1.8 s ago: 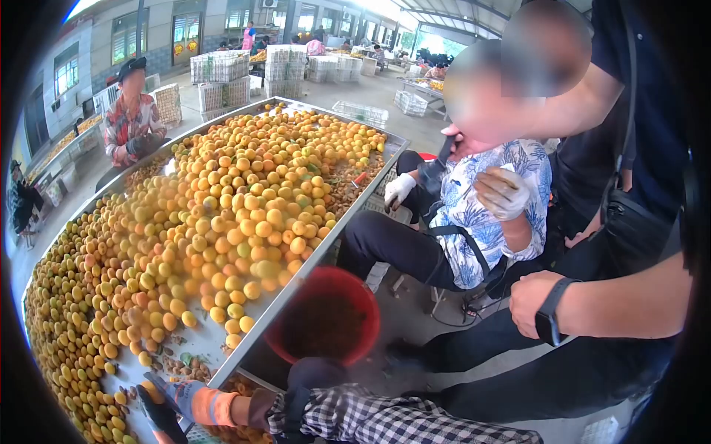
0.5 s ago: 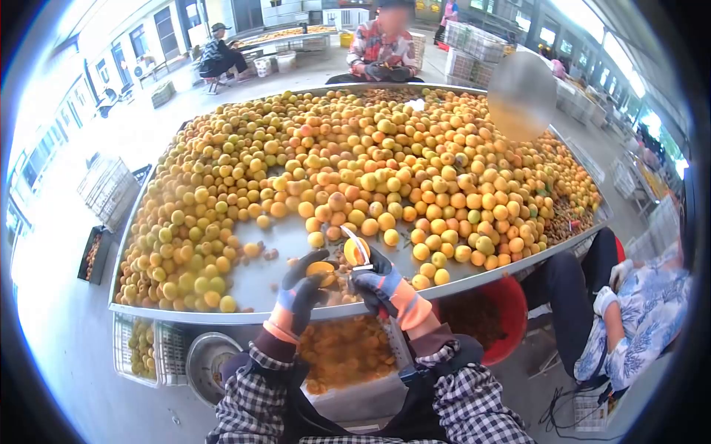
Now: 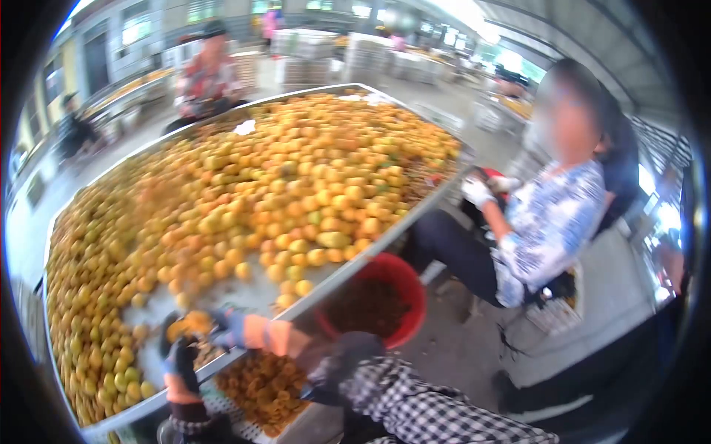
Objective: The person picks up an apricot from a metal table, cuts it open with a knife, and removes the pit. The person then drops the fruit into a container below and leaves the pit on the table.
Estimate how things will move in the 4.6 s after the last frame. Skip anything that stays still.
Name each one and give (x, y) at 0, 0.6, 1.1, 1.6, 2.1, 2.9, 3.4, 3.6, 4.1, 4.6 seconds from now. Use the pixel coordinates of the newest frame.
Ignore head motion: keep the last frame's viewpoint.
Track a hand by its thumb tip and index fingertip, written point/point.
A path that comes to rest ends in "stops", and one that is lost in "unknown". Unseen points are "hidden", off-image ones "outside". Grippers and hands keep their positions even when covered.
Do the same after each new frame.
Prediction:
curved pitting knife: (206, 330) (206, 357) (212, 336) (219, 314) (227, 292) (232, 282) (230, 282) (210, 303) (209, 400) (233, 404)
apricot: (189, 325) (179, 330) (188, 329) (189, 332) (193, 328) (221, 342) (220, 335) (208, 333) hidden hidden
left hand: (182, 337)/(176, 317) (182, 333)/(174, 313) (189, 334)/(182, 313) (195, 335)/(185, 317) (200, 336)/(194, 313) (231, 345)/(227, 331) (233, 338)/(224, 322) (217, 335)/(205, 319) (165, 317)/(150, 303) (176, 337)/(157, 311)
right hand: (214, 344)/(198, 321) (233, 372)/(217, 354) (202, 333)/(200, 323) (201, 327)/(206, 314) (215, 302)/(209, 293) (211, 286)/(207, 280) (211, 281)/(209, 278) (195, 321)/(194, 311) (199, 415)/(192, 400) (217, 414)/(212, 405)

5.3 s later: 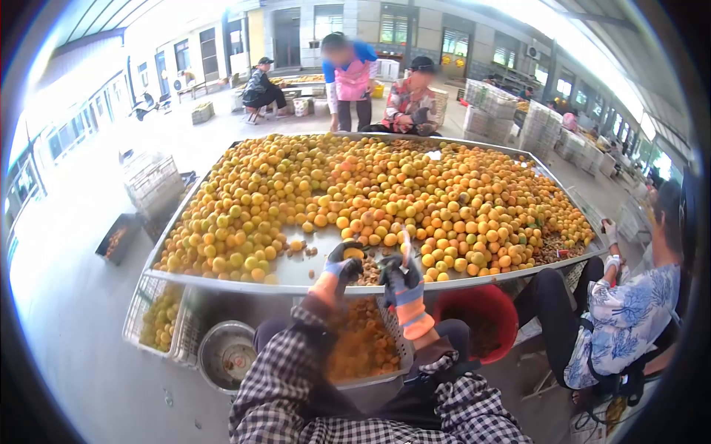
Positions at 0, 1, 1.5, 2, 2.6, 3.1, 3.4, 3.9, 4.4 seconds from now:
curved pitting knife: (403, 262) (412, 224) (420, 227) (412, 231) (426, 232) (423, 231) (429, 229) (423, 224) (382, 244)
apricot: (352, 254) (373, 261) (380, 261) (384, 269) (368, 263) hidden hidden hidden hidden
apricot: (349, 243) (349, 243) (349, 243) (349, 243) (349, 243) (349, 243) (349, 243) (356, 228) (366, 238)
left hand: (359, 261)/(360, 246) (383, 267)/(381, 257) (389, 268)/(386, 253) (385, 276)/(387, 259) (373, 261)/(374, 256) (383, 277)/(388, 274) (351, 247)/(352, 239) (357, 233)/(358, 219) (372, 243)/(371, 224)
right hand: (390, 265)/(388, 262) (402, 219)/(397, 215) (415, 221)/(405, 222) (406, 224)/(398, 226) (422, 222)/(414, 223) (416, 228)/(410, 229) (420, 226)/(415, 226) (415, 224)/(409, 224) (382, 253)/(381, 247)

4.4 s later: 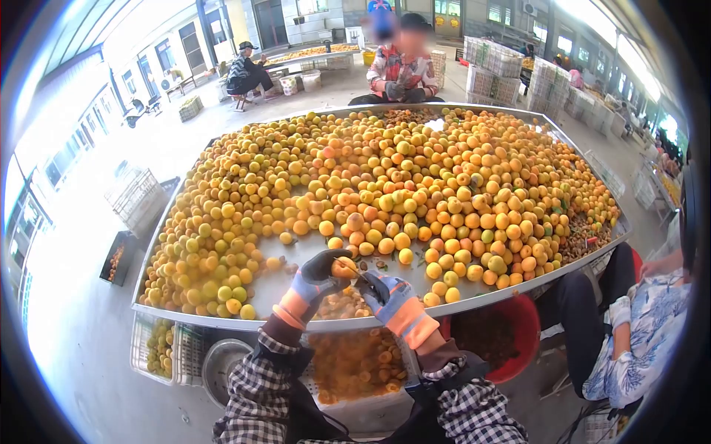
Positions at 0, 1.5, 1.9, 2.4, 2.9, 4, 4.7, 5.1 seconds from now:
left hand: (348, 281)/(347, 251) (337, 274)/(345, 260) (342, 274)/(348, 260) (344, 272)/(354, 264) (342, 261)/(359, 257) (348, 281)/(346, 257) (345, 273)/(351, 260) (342, 266)/(354, 270)
right hand: (364, 291)/(364, 280) (344, 302)/(345, 282) (341, 304)/(344, 282) (345, 301)/(348, 276) (352, 300)/(355, 276) (341, 290)/(351, 263) (348, 296)/(355, 264) (350, 296)/(363, 268)

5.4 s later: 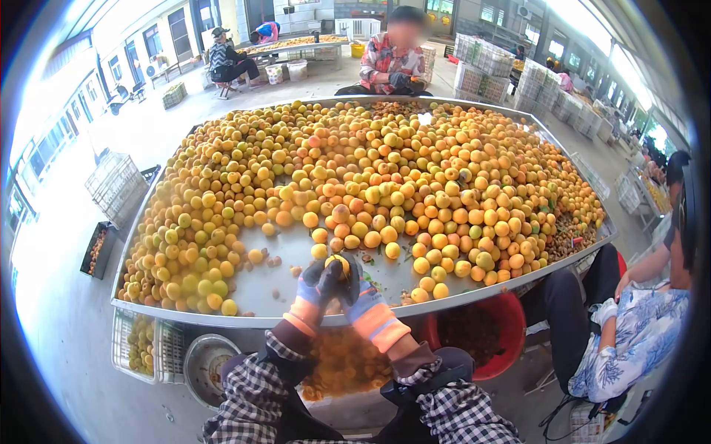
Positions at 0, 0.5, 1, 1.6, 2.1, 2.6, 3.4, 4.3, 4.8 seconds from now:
curved pitting knife: hidden hidden hidden hidden (347, 270) (361, 278) (355, 277) (419, 256) (415, 245)
apricot: (338, 265) (337, 268) (335, 268) (335, 268) (339, 267) (334, 271) (327, 274) (356, 295) (359, 294)
left hand: (337, 263)/(343, 265) (342, 269)/(346, 266) (340, 274)/(341, 260) (335, 273)/(337, 261) (331, 280)/(335, 258) (324, 275)/(317, 233) (332, 278)/(333, 260) (368, 303)/(366, 283) (367, 303)/(365, 286)
right hand: (336, 291)/(346, 267) (342, 288)/(348, 266) (341, 291)/(343, 257) (335, 285)/(338, 254) (339, 284)/(342, 252) (358, 303)/(344, 271) (347, 283)/(349, 273) (398, 252)/(391, 241) (400, 236)/(388, 239)

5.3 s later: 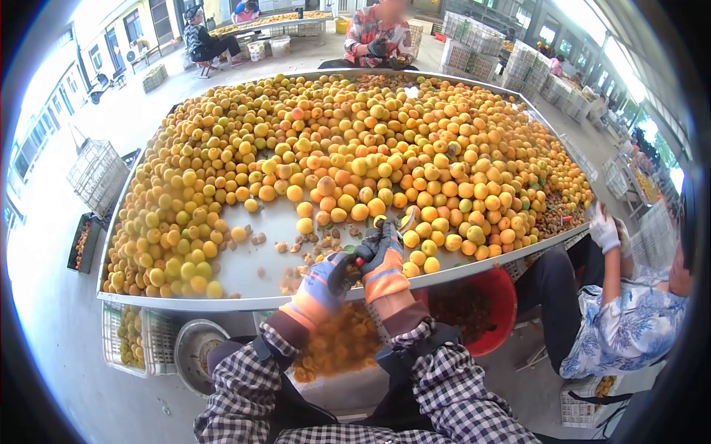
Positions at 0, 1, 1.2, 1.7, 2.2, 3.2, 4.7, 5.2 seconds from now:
curved pitting knife: (399, 230) (395, 213) (386, 214) (367, 203) (359, 210) (368, 225) (322, 258) (319, 254)
apricot: (352, 270) (325, 290) hidden hidden hidden hidden hidden hidden
apricot: (304, 210) (304, 210) (304, 210) hidden hidden (334, 246) (303, 249) (303, 248)
left hand: (356, 276)/(356, 259) (333, 271)/(337, 277) (345, 299)/(354, 296) (300, 210)/(294, 203) (297, 198)/(293, 193) (337, 259)/(332, 236) (312, 265)/(310, 237) (307, 255)/(314, 237)
right hand: (391, 218)/(381, 228) (375, 213)/(373, 215) (370, 216)/(366, 215) (366, 216)/(365, 204) (353, 217)/(356, 208) (347, 236)/(344, 231) (322, 279)/(321, 261) (315, 278)/(313, 261)

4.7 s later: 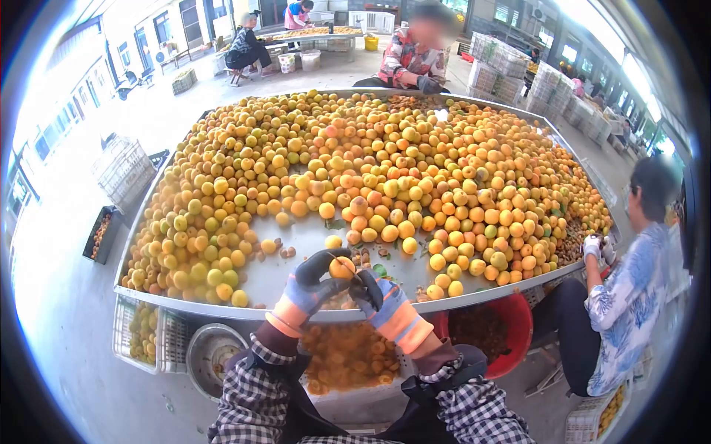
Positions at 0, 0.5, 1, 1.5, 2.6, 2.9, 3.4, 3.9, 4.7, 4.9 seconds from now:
curved pitting knife: (355, 276) (353, 273) (356, 274) hidden (382, 274) (373, 275) (383, 265) (384, 297) (437, 247) (443, 248)
apricot: (341, 268) (342, 267) (347, 267) (348, 263) (357, 270) (363, 267) (377, 256) (333, 261) (371, 287) (371, 289)
left hand: (348, 283)/(347, 256) (345, 274)/(351, 256) (348, 274)/(353, 258) (341, 258)/(362, 268) (341, 266)/(348, 253) (354, 279)/(359, 272) (341, 269)/(343, 264) (341, 270)/(343, 247) (378, 294)/(378, 279) (378, 297)/(381, 280)
right hand: (354, 296)/(354, 279) (348, 295)/(347, 279) (350, 295)/(349, 278) (347, 292)/(348, 278) (377, 292)/(370, 263) (361, 288)/(359, 257) (369, 276)/(375, 246) (379, 310)/(366, 282) (424, 240)/(412, 227) (428, 242)/(414, 229)

